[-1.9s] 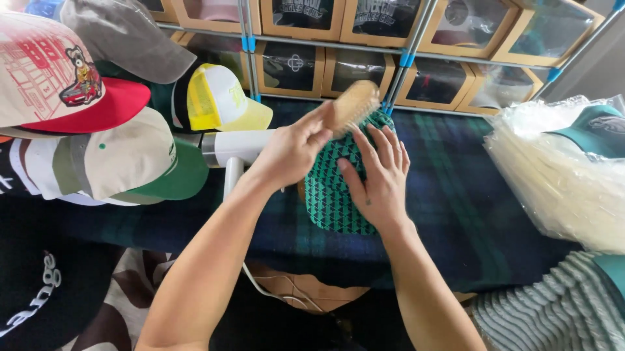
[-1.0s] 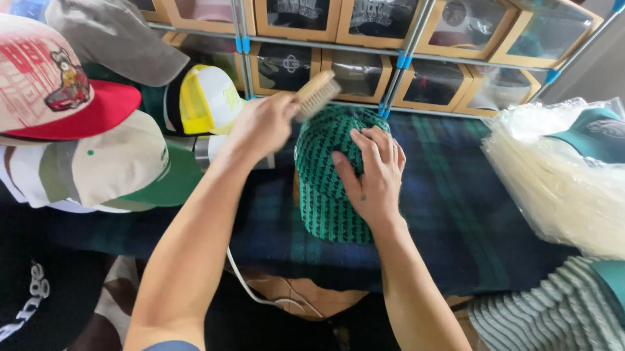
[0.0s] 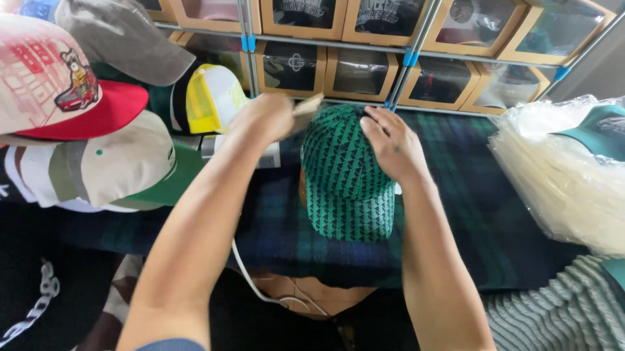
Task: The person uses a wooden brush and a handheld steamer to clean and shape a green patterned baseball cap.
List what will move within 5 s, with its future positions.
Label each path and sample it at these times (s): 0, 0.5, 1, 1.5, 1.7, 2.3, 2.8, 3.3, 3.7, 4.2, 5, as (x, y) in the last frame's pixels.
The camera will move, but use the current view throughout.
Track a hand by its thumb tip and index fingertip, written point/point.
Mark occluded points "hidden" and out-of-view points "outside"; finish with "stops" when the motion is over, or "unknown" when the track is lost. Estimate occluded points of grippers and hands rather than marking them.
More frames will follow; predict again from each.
wooden brush: (301, 108) (364, 91) (334, 88) (360, 95) (301, 122) (285, 150) (316, 118) (285, 155) (302, 126) (294, 129) (326, 79)
left hand: (284, 117)/(285, 128) (349, 90)/(355, 94) (321, 81)/(315, 101) (334, 94)/(343, 106) (288, 125)/(286, 133) (286, 170)/(281, 156) (304, 142)/(304, 123) (272, 177)/(270, 157) (284, 139)/(293, 133) (276, 151)/(276, 133) (338, 117)/(321, 115)
right hand: (359, 119)/(363, 108) (371, 150)/(376, 130) (370, 153)/(374, 131) (371, 151)/(376, 131) (372, 152)/(374, 131) (372, 152)/(375, 133) (371, 148)/(377, 131) (369, 147)/(373, 131) (371, 146)/(373, 130) (371, 147)/(373, 129) (323, 179)/(350, 134)

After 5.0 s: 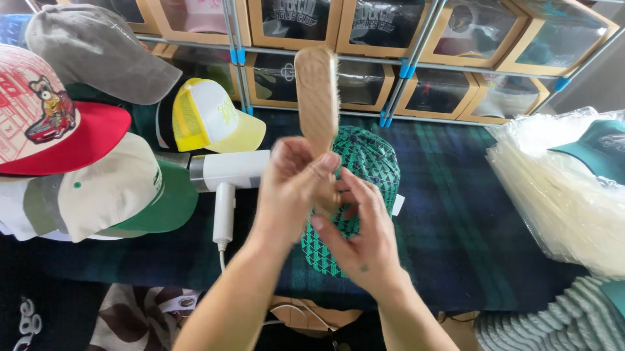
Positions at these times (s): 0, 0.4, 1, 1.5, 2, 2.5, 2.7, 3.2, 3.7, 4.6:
wooden brush: (318, 117) (368, 122) (371, 118) (418, 171) (393, 198) (413, 221) (378, 187) (399, 161) (408, 202) (376, 188)
left hand: (332, 158)/(314, 153) (351, 175)/(336, 157) (350, 157)/(337, 140) (330, 136)/(336, 130) (342, 139)/(341, 128) (337, 143)/(339, 135) (336, 144)/(337, 135) (333, 144)/(334, 127) (328, 145)/(331, 130) (324, 146)/(329, 130)
right hand: (317, 221)/(346, 174) (404, 165)/(399, 137) (404, 132)/(392, 127) (429, 196)/(423, 186) (398, 238)/(402, 221) (410, 256)/(423, 240) (390, 223)/(396, 206) (411, 193)/(407, 179) (414, 222)/(403, 217) (393, 224)/(396, 202)

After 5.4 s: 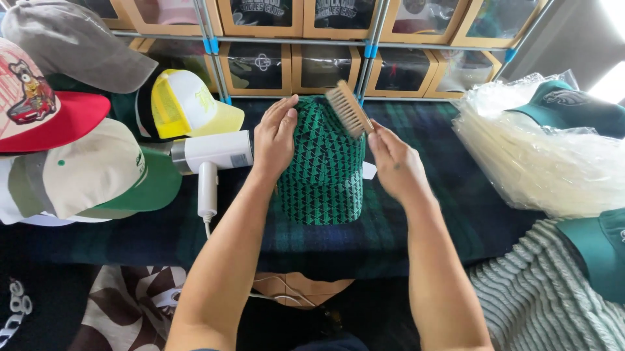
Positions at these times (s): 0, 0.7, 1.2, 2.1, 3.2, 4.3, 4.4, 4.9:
wooden brush: (353, 113) (367, 70) (377, 102) (334, 92) (382, 156) (374, 128) (381, 138) (353, 128)
left hand: (291, 111)/(297, 97) (329, 106)/(328, 92) (311, 113)/(323, 101) (299, 113)/(296, 98) (292, 113)/(291, 101) stops
right hand: (367, 138)/(365, 127) (391, 83)/(387, 75) (399, 107)/(395, 102) (349, 98)/(346, 98) (389, 178)/(387, 167) (377, 150)/(377, 138) (386, 160)/(389, 147) (369, 157)/(366, 143)

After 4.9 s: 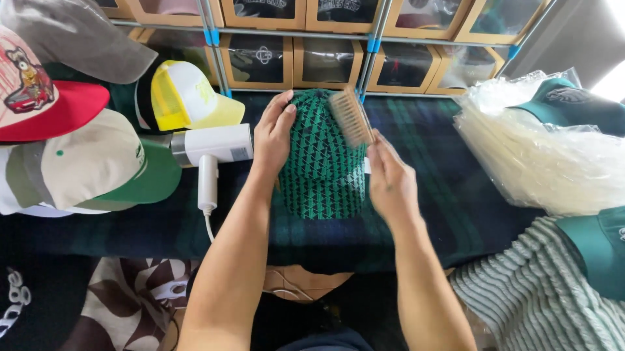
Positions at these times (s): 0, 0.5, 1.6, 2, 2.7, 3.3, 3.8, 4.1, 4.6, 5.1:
wooden brush: (355, 121) (346, 85) (383, 150) (356, 87) (310, 63) (291, 106) (298, 88) (291, 69) (342, 72) (287, 97)
left hand: (293, 106)/(293, 92) (294, 105)/(293, 92) (294, 106)/(296, 92) (292, 106)/(294, 92) (316, 92)/(294, 56) (280, 125)/(272, 108) (294, 112)/(284, 84) (283, 81)/(282, 75) (325, 86)/(328, 81) (270, 108)/(270, 106)
right hand: (372, 150)/(369, 136) (368, 100)/(363, 100) (391, 168)/(385, 160) (375, 110)/(365, 104) (319, 114)/(325, 94) (312, 147)/(332, 115) (304, 133)/(317, 110) (307, 136)/(315, 113) stops

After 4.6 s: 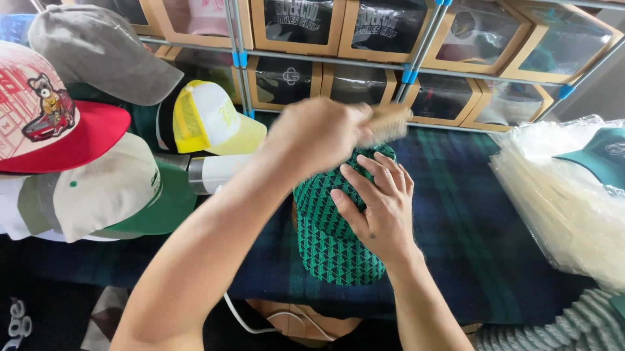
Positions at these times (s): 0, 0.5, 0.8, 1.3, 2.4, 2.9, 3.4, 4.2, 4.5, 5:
wooden brush: (377, 124) (313, 142) (359, 138) (335, 123) (278, 181) (328, 177) (321, 230) (344, 191) (282, 185) (282, 179)
left hand: (357, 139)/(360, 130) (292, 155)/(292, 149) (342, 145)/(341, 141) (322, 125)/(316, 122) (276, 196)/(276, 185) (323, 205)/(313, 171) (300, 236)/(305, 211) (329, 226)/(326, 195) (282, 210)/(271, 188) (279, 207)/(267, 179)
right hand: (332, 192)/(343, 169) (334, 193)/(344, 167) (332, 191)/(343, 168) (333, 190)/(342, 166) (362, 136)/(349, 131) (359, 134)/(353, 129) (356, 131)/(349, 128) (363, 136)/(354, 124) stops

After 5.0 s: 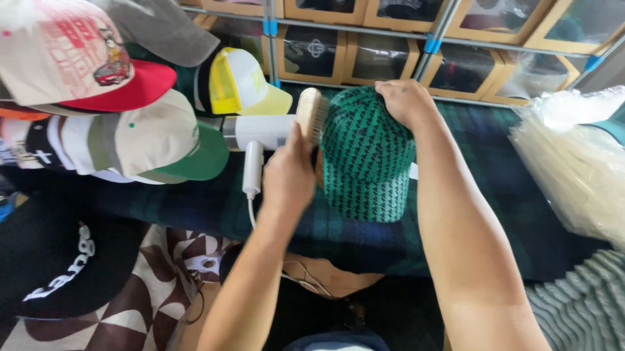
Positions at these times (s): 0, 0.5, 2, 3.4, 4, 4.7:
wooden brush: (310, 123) (320, 135) (362, 74) (318, 121) (378, 92) (392, 56)
left hand: (306, 149)/(296, 123) (325, 155)/(313, 134) (344, 81)/(341, 84) (321, 150)/(309, 127) (379, 156)/(361, 120) (395, 150)/(385, 112)
right hand: (386, 86)/(377, 85) (377, 77)/(375, 83) (385, 110)/(382, 105) (388, 109)/(384, 102) (374, 155)/(383, 125) (404, 78)/(395, 77)

